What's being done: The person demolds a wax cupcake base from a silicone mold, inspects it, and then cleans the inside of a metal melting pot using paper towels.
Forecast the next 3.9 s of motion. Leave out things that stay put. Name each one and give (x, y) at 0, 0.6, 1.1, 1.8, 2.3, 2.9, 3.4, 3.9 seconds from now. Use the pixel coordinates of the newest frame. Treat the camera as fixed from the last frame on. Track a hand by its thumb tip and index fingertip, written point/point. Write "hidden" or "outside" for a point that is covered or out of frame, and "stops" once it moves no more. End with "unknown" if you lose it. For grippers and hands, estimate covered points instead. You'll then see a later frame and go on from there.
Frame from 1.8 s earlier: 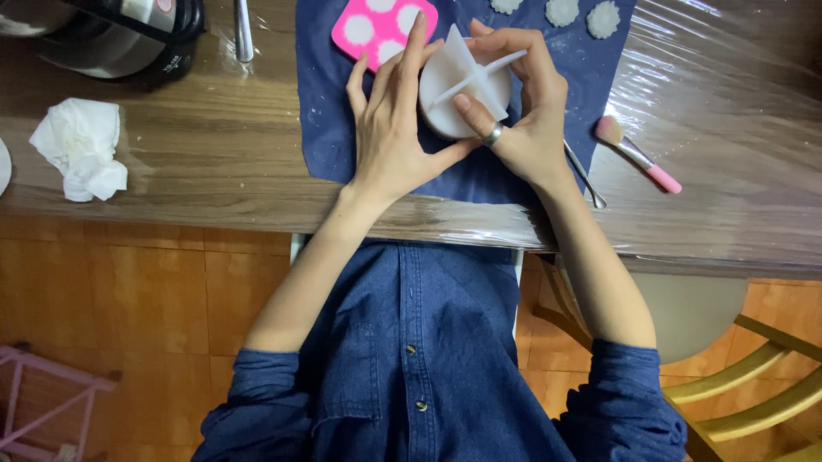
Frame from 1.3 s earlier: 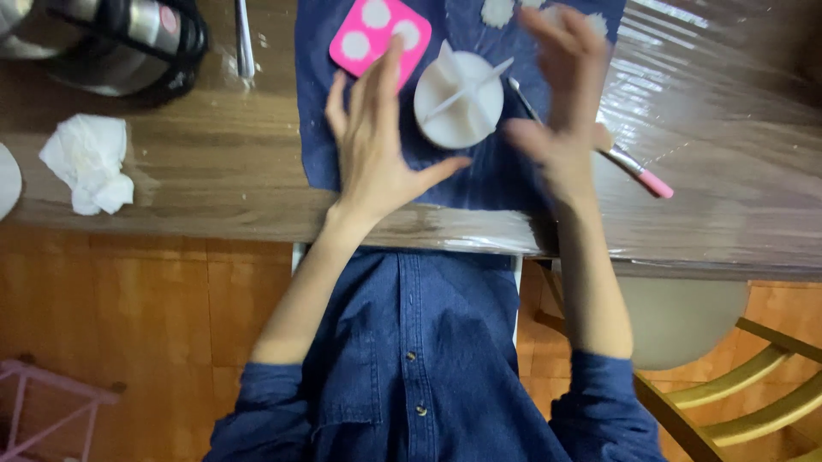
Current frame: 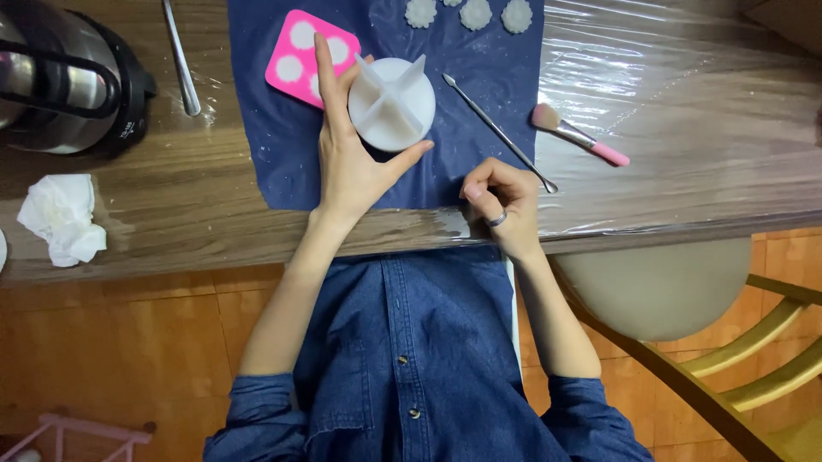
white mold plunger with cross fins: (392, 103) (391, 101) (390, 100) (342, 77) outside outside outside outside
white fluted wax cupcake base: hidden hidden hidden (405, 111) (392, 109) (399, 71) (342, 122) (301, 274)
left hand: (435, 141)/(318, 48) (436, 140)/(322, 50) (433, 145)/(320, 48) (392, 117)/(302, 52) outside outside (236, 79)/(335, 63) (210, 210)/(305, 154)
right hand: (469, 183)/(467, 198) (460, 186)/(462, 201) (457, 184)/(460, 200) (460, 177)/(463, 186) (380, 175)/(419, 40) (401, 107)/(416, 16) (328, 210)/(352, 26) (298, 331)/(305, 162)

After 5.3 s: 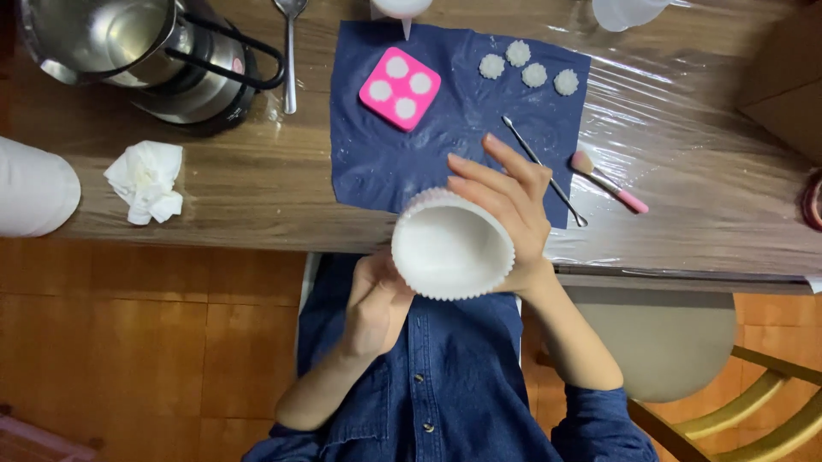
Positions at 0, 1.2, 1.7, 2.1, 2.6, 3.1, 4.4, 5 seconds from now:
white fluted wax cupcake base: (452, 246) outside outside outside outside outside outside outside
left hand: (405, 257)/(433, 249) outside outside outside outside outside outside outside
right hand: (438, 215)/(445, 183) outside outside outside outside outside outside outside

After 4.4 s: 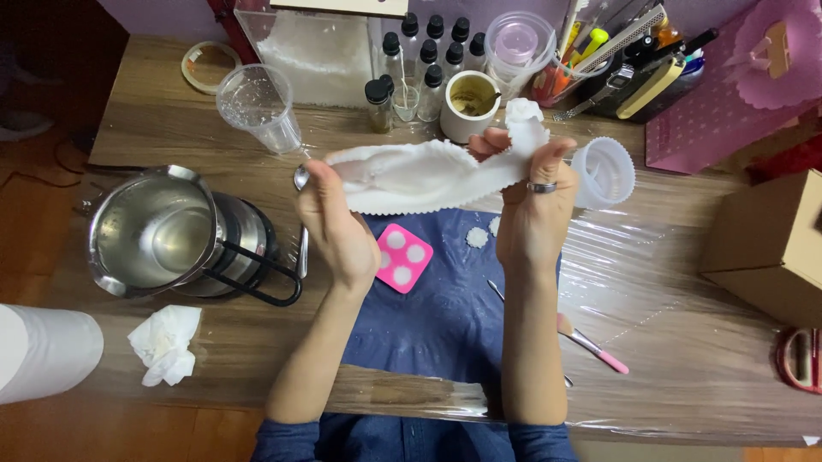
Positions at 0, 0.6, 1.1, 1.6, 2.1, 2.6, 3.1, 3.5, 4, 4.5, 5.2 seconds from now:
white fluted wax cupcake base: (405, 178) (459, 214) (437, 216) (443, 189) (447, 218) (451, 206) (449, 189) (455, 192) (442, 218) (440, 212) (432, 172)
white wax strip: (520, 148) (520, 149) (498, 128) (566, 134) (506, 111) (485, 100) (563, 127) (583, 129) (462, 153) (473, 144) (579, 122)
left hand: (310, 165)/(358, 169) (462, 217)/(471, 185) (442, 183)/(446, 168) (415, 167)/(419, 154) (450, 198)/(455, 179) (444, 189)/(447, 177) (447, 195)/(448, 182) (455, 196)/(453, 173) (457, 204)/(456, 186) (455, 196)/(456, 182) (422, 159)/(425, 149)
right hand: (569, 138)/(492, 137) (555, 124)/(489, 171) (488, 143)/(475, 162) (574, 129)/(542, 122) (507, 146)/(508, 133) (490, 156)/(483, 165) (570, 132)/(537, 142) (599, 138)/(571, 148) (473, 167)/(472, 164) (488, 145)/(485, 150) (626, 129)/(604, 126)

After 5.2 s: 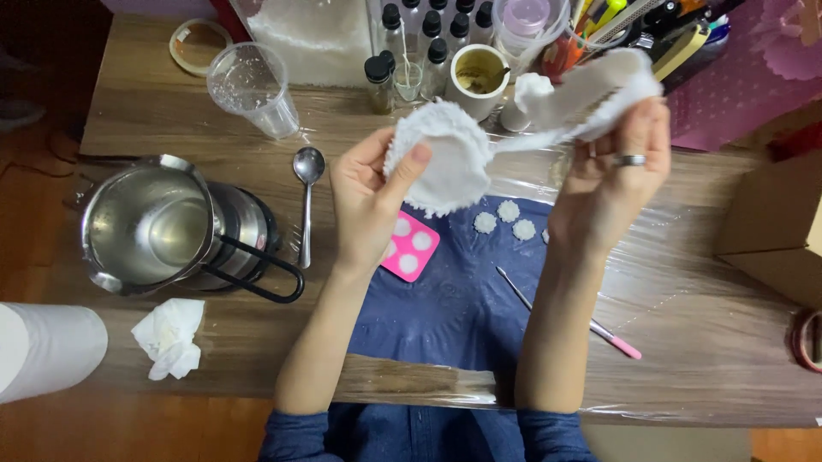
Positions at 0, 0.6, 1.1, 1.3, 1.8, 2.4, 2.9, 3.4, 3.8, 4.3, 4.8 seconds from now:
white fluted wax cupcake base: (439, 158) (427, 152) (458, 177) (490, 137) (488, 144) (459, 156) (474, 160) (470, 161) (467, 160) (464, 150) (442, 203)
white wax strip: (598, 99) (627, 134) (244, 148) (91, 211) (102, 185) (112, 190) (114, 216) (173, 242) (167, 233) stops
left hand: (428, 144)/(431, 133) (430, 144)/(422, 148) (426, 133)/(426, 139) (413, 134)/(415, 137) (428, 140)/(435, 133) (441, 139)/(453, 116) (460, 147)/(469, 116) (457, 148)/(464, 113) (456, 147)/(464, 120) (457, 146)/(460, 127) (460, 192)/(453, 157)
right hand: (652, 105)/(626, 102) (671, 188)/(699, 127) (166, 166)/(201, 151) outside/(33, 227) (50, 218)/(32, 183) (77, 214)/(82, 193) (120, 217)/(44, 205) (127, 234)/(123, 232) (162, 236)/(142, 238) (140, 252)/(143, 250) (480, 200)/(469, 136)

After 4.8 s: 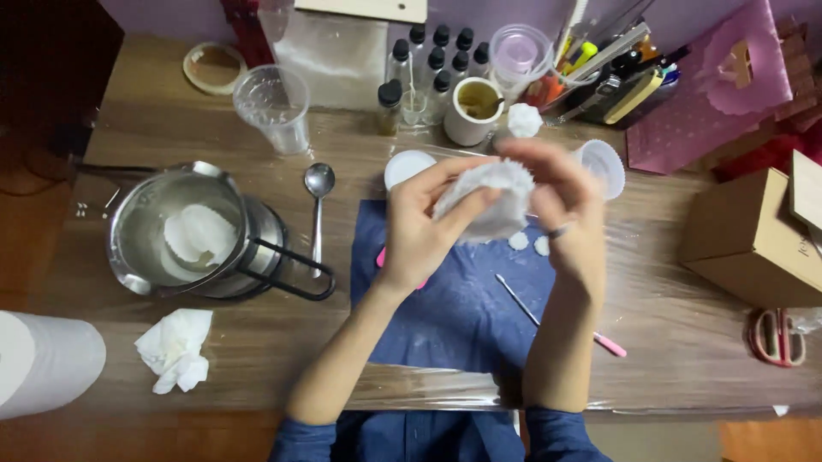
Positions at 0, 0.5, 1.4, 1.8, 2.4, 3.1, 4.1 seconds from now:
white fluted wax cupcake base: (485, 201) (519, 210) (514, 220) (514, 218) (513, 196) (504, 187) (488, 163)
left hand: (503, 191)/(496, 161) (507, 206)/(504, 194) (512, 208)/(505, 213) (506, 203)/(497, 205) (510, 207)/(494, 173) (501, 187)/(486, 166) (484, 165)/(472, 149)
right hand: (532, 193)/(506, 145) (520, 210)/(534, 197) (517, 208)/(526, 205) (520, 202)/(526, 201) (532, 178)/(536, 177) (506, 185)/(521, 170) (501, 156)/(506, 146)

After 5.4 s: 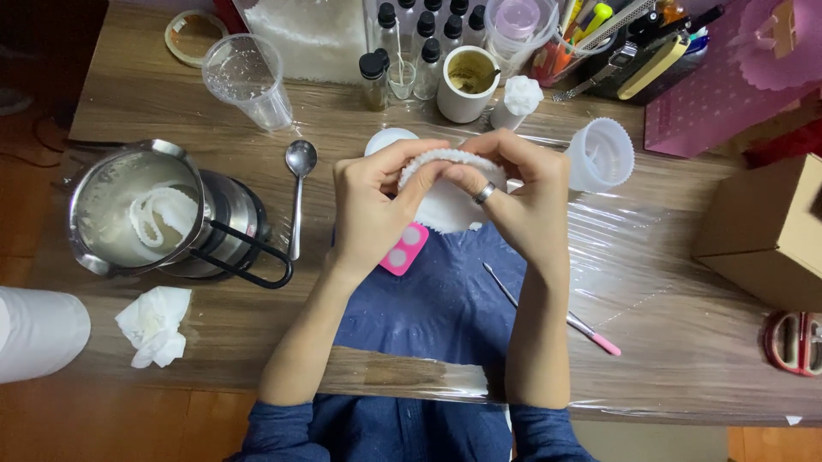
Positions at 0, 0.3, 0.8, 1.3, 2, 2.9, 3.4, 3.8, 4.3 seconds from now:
white fluted wax cupcake base: (451, 190) (450, 195) (443, 179) (448, 182) (444, 180) (444, 171) (466, 164) (456, 168) (460, 168)
left hand: (442, 160)/(448, 150) (440, 170)/(443, 166) (442, 165)/(439, 148) (428, 158)/(430, 151) (414, 160)/(420, 146) (428, 148)/(427, 126) (459, 197)/(450, 128) (460, 174)/(447, 133) (445, 171)/(444, 131)
right hand: (440, 166)/(457, 152) (447, 167)/(457, 165) (447, 166)/(456, 156) (463, 157)/(469, 150) (470, 159)/(477, 147) (435, 191)/(448, 138) (441, 170)/(475, 120) (432, 165)/(479, 120) (448, 164)/(478, 125)

